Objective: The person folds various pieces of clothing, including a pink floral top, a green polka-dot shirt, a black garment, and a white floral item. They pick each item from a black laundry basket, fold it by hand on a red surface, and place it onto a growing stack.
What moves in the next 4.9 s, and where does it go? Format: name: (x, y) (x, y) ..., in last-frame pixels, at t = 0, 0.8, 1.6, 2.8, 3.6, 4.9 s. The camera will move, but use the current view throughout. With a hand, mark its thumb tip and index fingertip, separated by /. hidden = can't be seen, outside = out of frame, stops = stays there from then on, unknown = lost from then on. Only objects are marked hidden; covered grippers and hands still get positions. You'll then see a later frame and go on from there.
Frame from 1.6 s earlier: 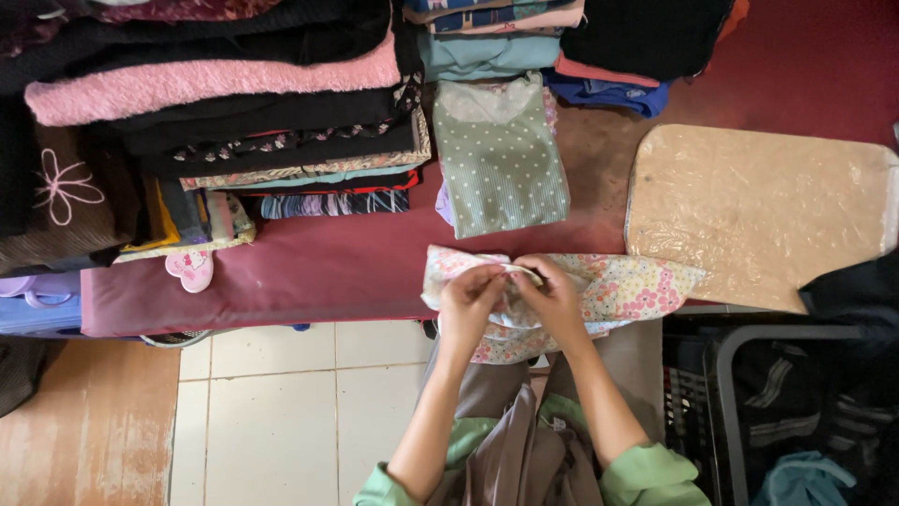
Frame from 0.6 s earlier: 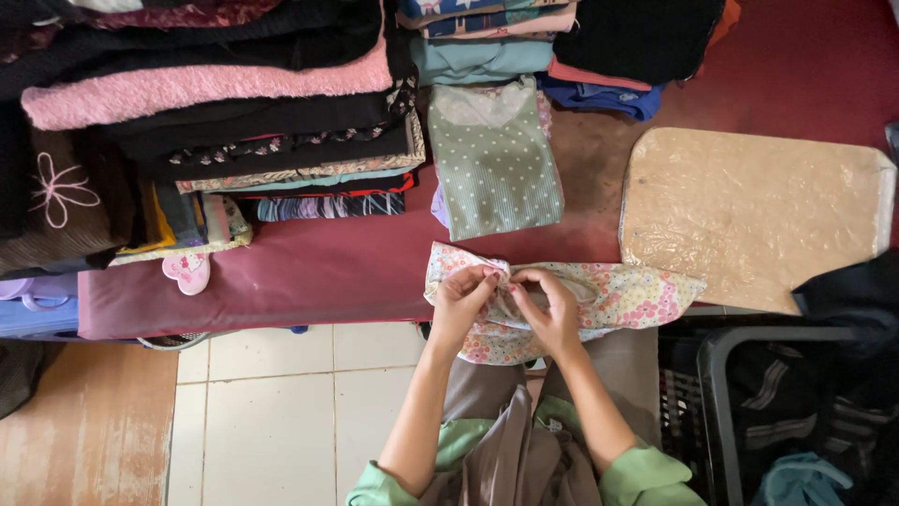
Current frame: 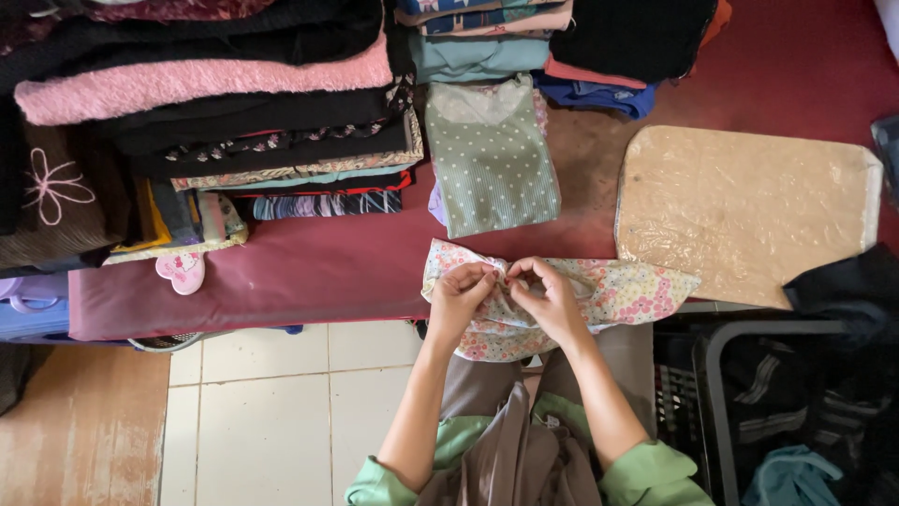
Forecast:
white and pink floral top: (565, 298) (569, 298) (551, 303) (544, 303) (549, 302) (532, 294)
left hand: (491, 275)/(494, 272) (483, 278)/(480, 269) (502, 292)/(492, 280) (501, 294)/(499, 287) (500, 289)/(496, 289) (509, 289)/(503, 258)
right hand: (511, 285)/(512, 275) (505, 284)/(506, 275) (518, 289)/(518, 277) (527, 288)/(518, 280) (517, 292)/(516, 283) (603, 314)/(624, 284)

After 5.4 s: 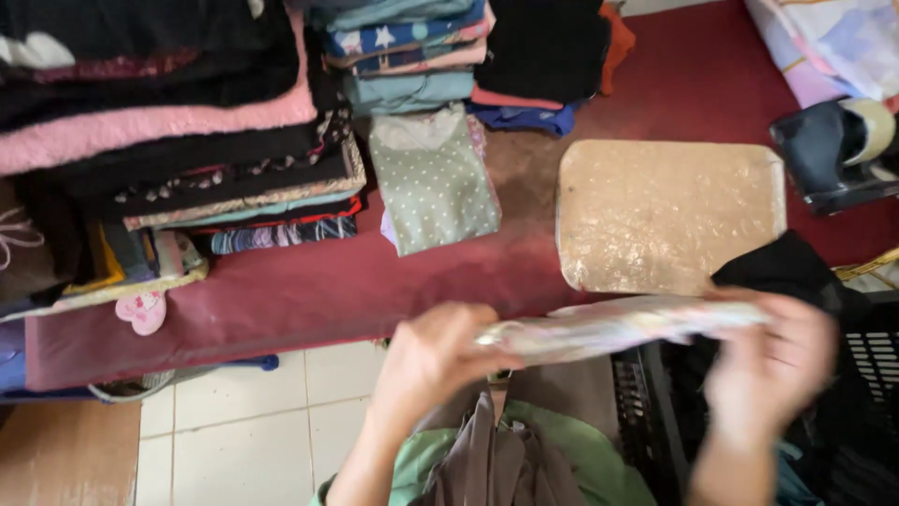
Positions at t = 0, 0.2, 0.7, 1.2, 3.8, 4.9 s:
white and pink floral top: (618, 326) (728, 336) (640, 232) (645, 231) (705, 172) (715, 337)
left hand: (502, 356)/(483, 320) (548, 392)/(550, 351) (524, 302)/(510, 272) (515, 272)/(506, 251) (567, 218)/(585, 187) (539, 335)/(539, 326)
right hand: (745, 306)/(755, 304) outside (717, 145)/(709, 114) (701, 340)/(697, 335) outside unknown

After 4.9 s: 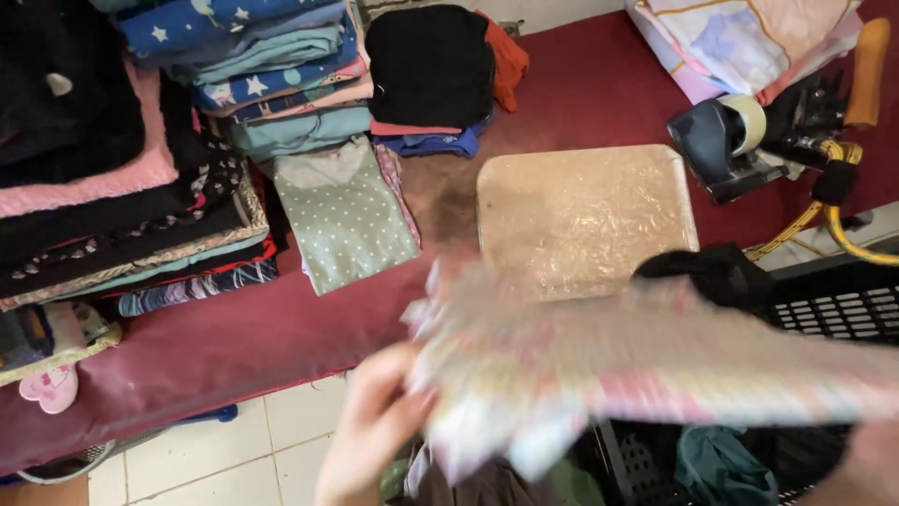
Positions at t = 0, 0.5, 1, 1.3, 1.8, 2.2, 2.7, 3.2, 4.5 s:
white and pink floral top: (618, 358) (579, 260) (550, 223) (536, 238) (541, 235) (545, 223) (545, 224) (563, 286) (561, 229)
left hand: (439, 389)/(441, 377) (401, 204)/(411, 198) (434, 341)/(435, 330) (449, 366)/(430, 357) (451, 367)/(444, 378) (451, 274)/(435, 265) (446, 286)/(437, 278) (413, 248)/(393, 206) (458, 285)/(439, 258)

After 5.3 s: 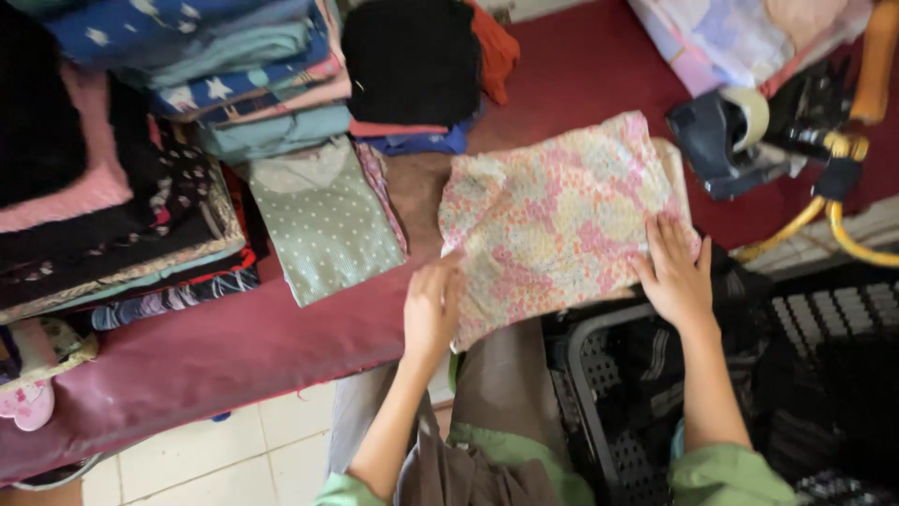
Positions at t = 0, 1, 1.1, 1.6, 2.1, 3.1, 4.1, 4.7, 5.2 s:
white and pink floral top: (559, 225) (560, 225) (563, 233) (665, 299) (639, 280) (656, 305) (794, 186) (551, 207) (546, 224)
left hand: (455, 278)/(458, 260) (497, 338)/(493, 316) (514, 363)/(514, 338) (452, 267)/(458, 228) (326, 179)/(314, 122) (376, 256)/(346, 234) (505, 60)/(523, 43) (503, 357)/(521, 311) (508, 362)/(534, 344)
right hand: (634, 258)/(652, 215) (585, 310)/(589, 251) (533, 357)/(530, 300) (866, 263)/(853, 251) outside outside (563, 71)/(552, 57) (527, 332)/(531, 326) (688, 230)/(703, 235)

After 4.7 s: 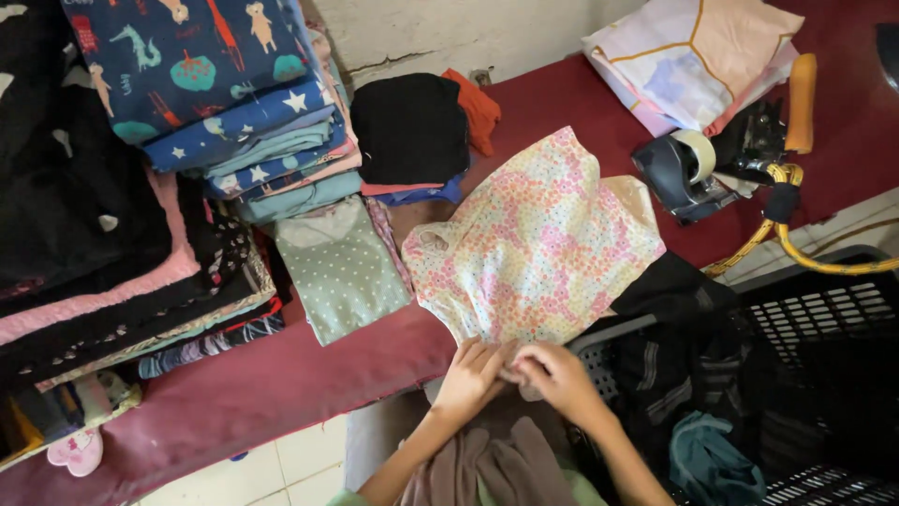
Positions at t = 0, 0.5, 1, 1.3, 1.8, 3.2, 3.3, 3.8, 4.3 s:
white and pink floral top: (534, 250) (531, 263) (534, 262) (526, 258) (523, 253) (540, 253) (538, 257) (535, 271) (545, 260)
left hand: (503, 388)/(515, 345) (509, 393)/(530, 375) (507, 388)/(514, 374) (461, 340)/(461, 342) (467, 339)/(428, 307) (459, 316)/(469, 286) (456, 318)/(459, 287) (458, 321)/(460, 305) (456, 335)/(456, 294)
right hand: (523, 364)/(526, 357) (657, 258)/(670, 262) (668, 245)/(676, 246) (648, 226)/(649, 217) (632, 222)/(646, 209) (631, 196)/(628, 181) (624, 214)/(622, 196) (598, 224)/(605, 226) (500, 346)/(479, 311)

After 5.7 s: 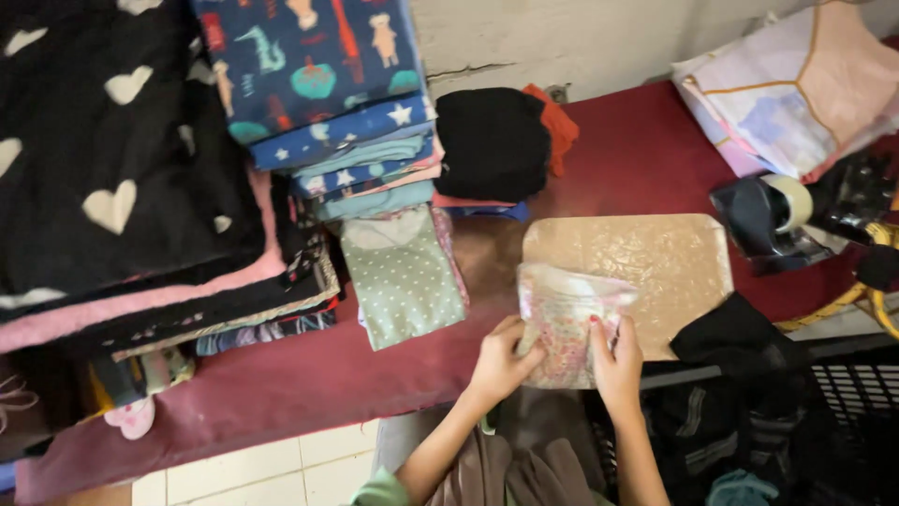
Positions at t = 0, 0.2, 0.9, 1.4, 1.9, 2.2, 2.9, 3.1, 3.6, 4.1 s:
white and pink floral top: (569, 323) (483, 298) (390, 273) (395, 268) (406, 273) (406, 274) (407, 273) (415, 286) stops
left hand: (542, 347)/(531, 334) (458, 349)/(453, 327) (400, 303)/(354, 276) (435, 284)/(368, 240) (440, 299)/(373, 239) (394, 319)/(361, 294) (482, 300)/(469, 263) (544, 298)/(532, 251) (679, 474)/(682, 459) (669, 471)/(675, 454)
right hand: (594, 323)/(605, 327) (524, 293)/(531, 286) (424, 254)/(432, 236) (380, 246)/(380, 222) (430, 280)/(429, 246) (469, 313)/(467, 301) (480, 373)/(473, 366) (533, 473)/(521, 463) outside outside

